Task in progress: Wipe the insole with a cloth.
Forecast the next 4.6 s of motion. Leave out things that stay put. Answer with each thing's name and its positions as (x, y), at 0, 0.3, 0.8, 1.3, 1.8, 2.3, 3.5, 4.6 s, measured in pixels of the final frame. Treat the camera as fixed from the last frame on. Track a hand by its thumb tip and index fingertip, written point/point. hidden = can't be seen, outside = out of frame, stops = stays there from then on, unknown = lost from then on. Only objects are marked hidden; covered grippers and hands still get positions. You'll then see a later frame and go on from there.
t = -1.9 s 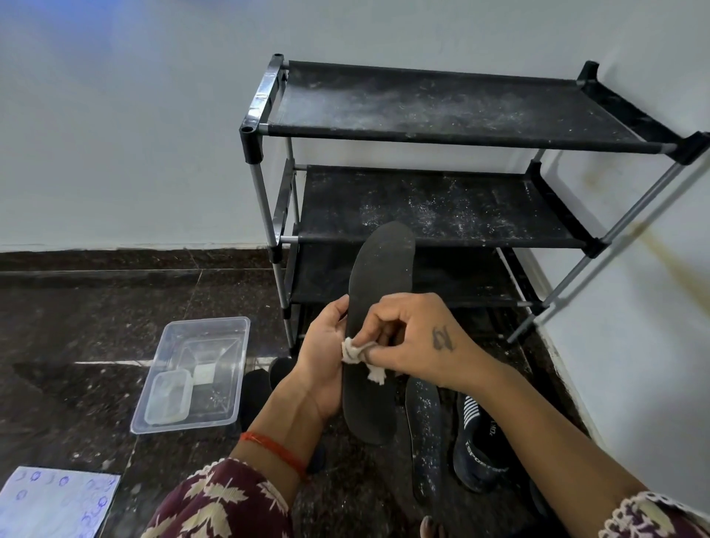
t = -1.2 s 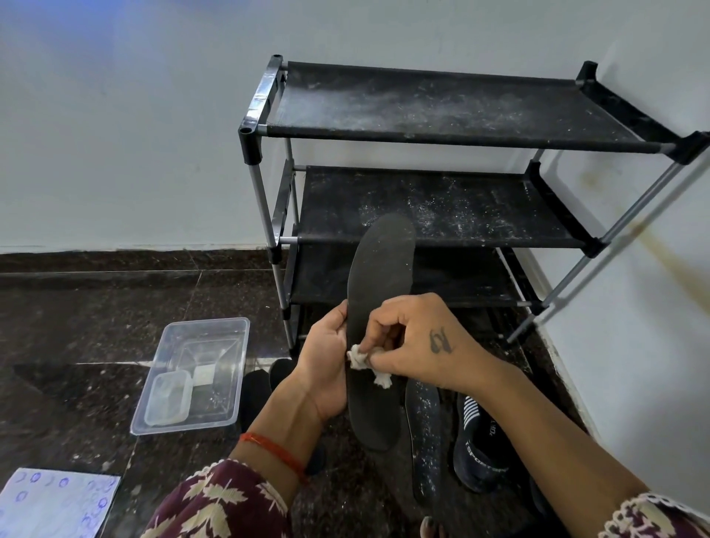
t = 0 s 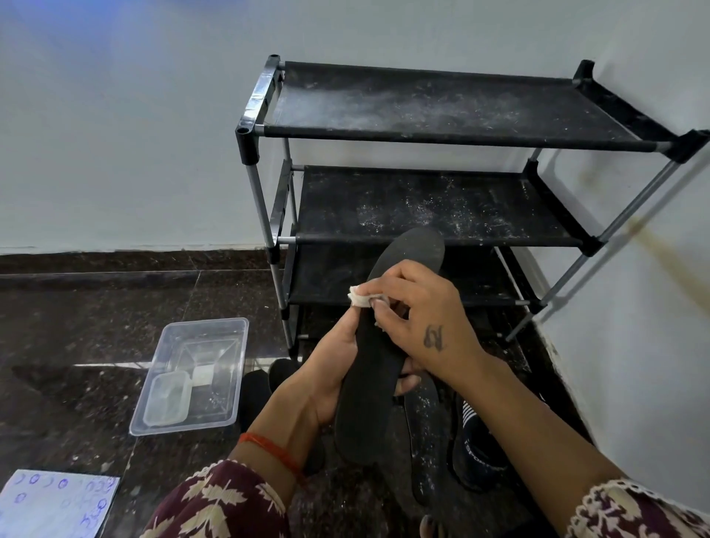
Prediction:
black insole: (379, 346) (387, 349) (379, 344) (368, 355) (381, 356) (378, 367) (370, 369) (372, 370)
small white cloth: (362, 298) (417, 269) (385, 300) (372, 318) (431, 266) (392, 300) (361, 310) (396, 281)
left hand: (370, 293)/(422, 328) (375, 296)/(423, 324) (358, 293)/(419, 320) (365, 302)/(404, 309) (371, 300)/(420, 319) (357, 295)/(416, 316) (343, 291)/(413, 314) (343, 288)/(409, 311)
right hand: (377, 297)/(359, 286) (428, 272)/(416, 260) (398, 296)/(385, 295) (388, 310)/(369, 307) (443, 264)/(430, 256) (408, 295)/(388, 293) (372, 305)/(359, 307) (411, 278)/(395, 267)

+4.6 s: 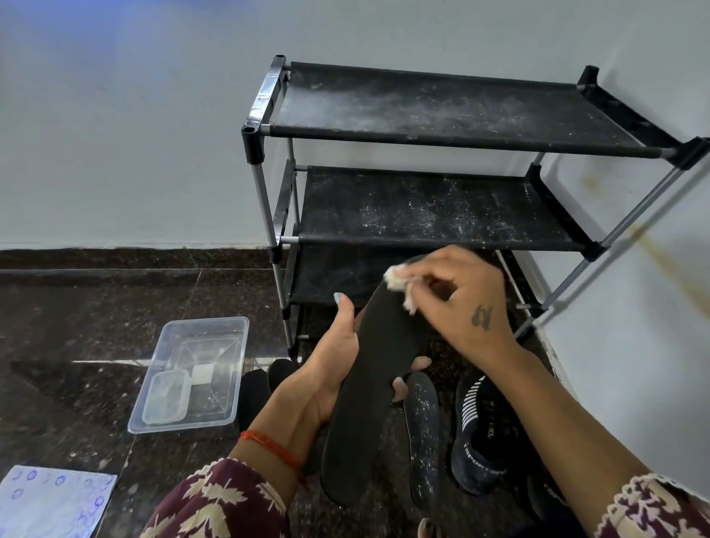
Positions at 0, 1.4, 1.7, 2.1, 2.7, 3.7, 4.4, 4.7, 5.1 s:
black insole: (374, 372) (374, 370) (370, 375) (383, 371) (381, 375) (365, 385) (365, 382) (361, 381) (360, 379)
small white cloth: (399, 283) (405, 279) (370, 302) (418, 273) (431, 274) (364, 288) (395, 266) (422, 277) (412, 262)
left hand: (346, 289)/(412, 312) (375, 300)/(418, 324) (356, 294)/(414, 317) (383, 293)/(431, 313) (381, 295)/(428, 323) (353, 279)/(419, 317) (367, 275)/(424, 316) (363, 276)/(418, 309) (363, 278)/(415, 311)
right hand: (414, 279)/(399, 268) (415, 275)/(404, 268) (374, 299)/(367, 294) (425, 269)/(420, 266) (434, 270)/(431, 266) (380, 287)/(364, 287) (415, 269)/(398, 259) (423, 285)/(418, 273) (424, 269)/(412, 256)

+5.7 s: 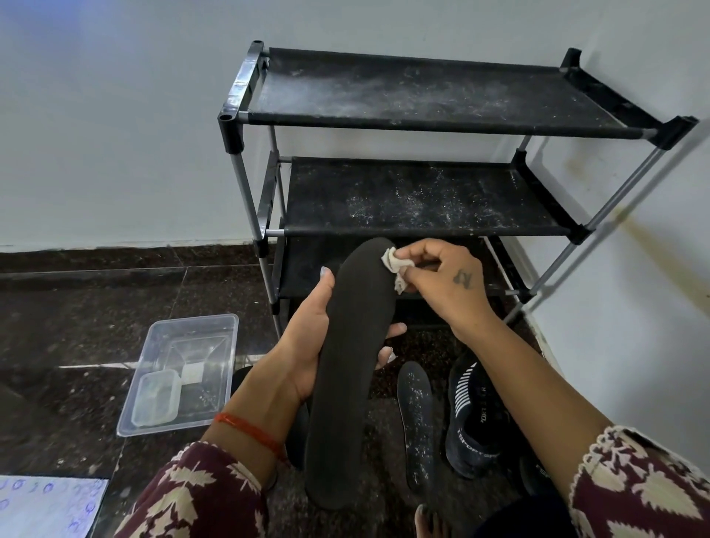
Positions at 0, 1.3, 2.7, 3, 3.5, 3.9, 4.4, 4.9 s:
black insole: (348, 366) (330, 327) (328, 293) (337, 291) (332, 291) (355, 337) (370, 392) (369, 411)
small white cloth: (396, 266) (377, 326) (347, 443) (351, 334) (389, 365) (374, 342) (383, 384) (377, 403)
left hand: (333, 267)/(395, 300) (275, 258)/(345, 263) (279, 262)/(351, 266) (296, 260)/(367, 272) (288, 261)/(357, 275) (330, 309)/(364, 326) (349, 381)/(361, 371) (351, 393)/(355, 388)
right hand: (403, 271)/(394, 257) (369, 321)/(360, 316) (341, 423)/(317, 427) (349, 328)/(331, 318) (384, 363)/(369, 357) (368, 333)/(365, 330) (378, 378)/(379, 373) (375, 392)/(374, 397)

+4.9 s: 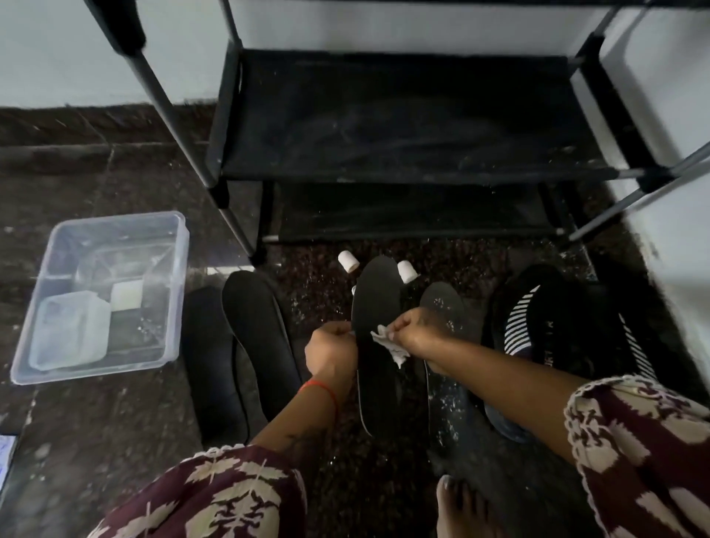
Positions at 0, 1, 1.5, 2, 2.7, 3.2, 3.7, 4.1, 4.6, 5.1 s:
black insole: (377, 346) outside stops
black insole with white specks: (447, 379) (445, 370) (458, 358) hidden hidden hidden hidden hidden hidden hidden
small white cloth: (390, 344) (448, 370) (458, 347) outside hidden outside outside outside outside outside
left hand: (351, 330)/(358, 323) (428, 362)/(430, 359) (425, 330)/(442, 334) (598, 231)/(608, 243) unknown
right hand: (388, 329)/(387, 335) (447, 360)/(445, 362) (457, 333)/(456, 336) outside unknown

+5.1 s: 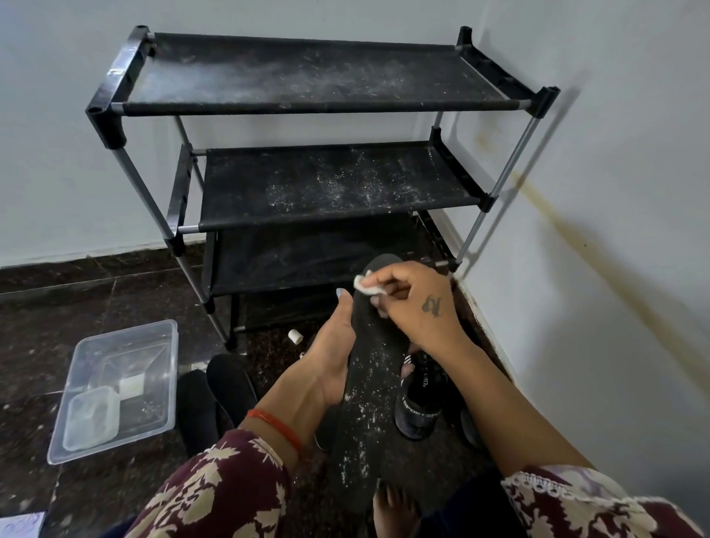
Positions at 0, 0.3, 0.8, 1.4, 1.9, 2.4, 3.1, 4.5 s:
black insole with white specks: (371, 379) (365, 374) (359, 382) (357, 379) (348, 372) stops
small white cloth: (368, 287) (374, 318) (353, 298) (375, 267) (386, 272) (350, 307) (353, 296) (340, 304)
left hand: (347, 285)/(411, 313) (328, 283)/(389, 310) (334, 281)/(398, 309) (337, 285)/(396, 323) (322, 281)/(380, 313) (324, 281)/(379, 314) (328, 283)/(375, 316) (319, 280)/(373, 313)
right hand: (373, 299)/(363, 282) (391, 321)/(374, 321) (356, 307)/(343, 293) (377, 275)/(372, 255) (399, 277)/(384, 262) (365, 303)/(343, 296) (369, 291)/(346, 284) (350, 314)/(333, 296)

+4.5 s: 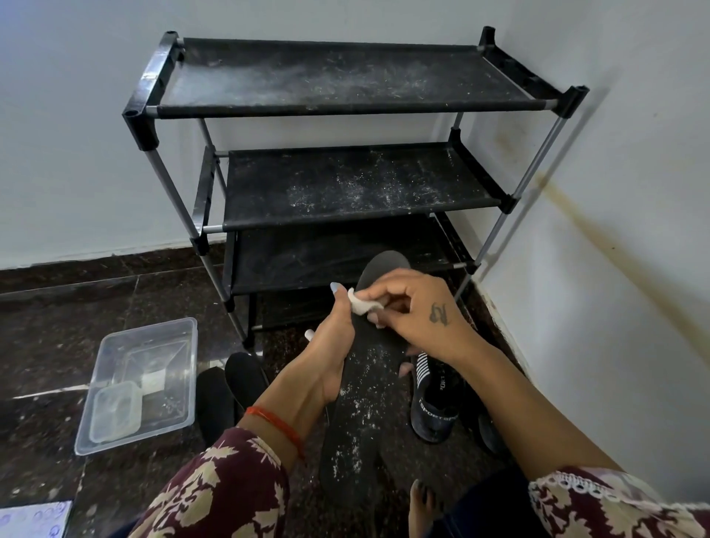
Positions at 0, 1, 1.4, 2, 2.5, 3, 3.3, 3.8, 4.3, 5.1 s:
small white cloth: (364, 304) (399, 331) (359, 323) (381, 309) (412, 308) (372, 357) (398, 307) (390, 364) (366, 323) (367, 339)
left hand: (342, 280)/(395, 314) (326, 275)/(385, 312) (324, 274)/(383, 308) (333, 275)/(394, 307) (338, 274)/(395, 308) (324, 277)/(379, 298) (324, 272)/(389, 294) (325, 275)/(390, 300) (326, 272)/(397, 300) (320, 272)/(389, 297)
right hand: (373, 314)/(357, 296) (419, 322)/(389, 323) (369, 328)/(351, 315) (388, 313)/(373, 299) (430, 305)/(406, 301) (387, 352)/(364, 351) (410, 312)/(391, 299) (403, 354)/(379, 359) (377, 329)/(359, 315) (384, 338)/(359, 334)

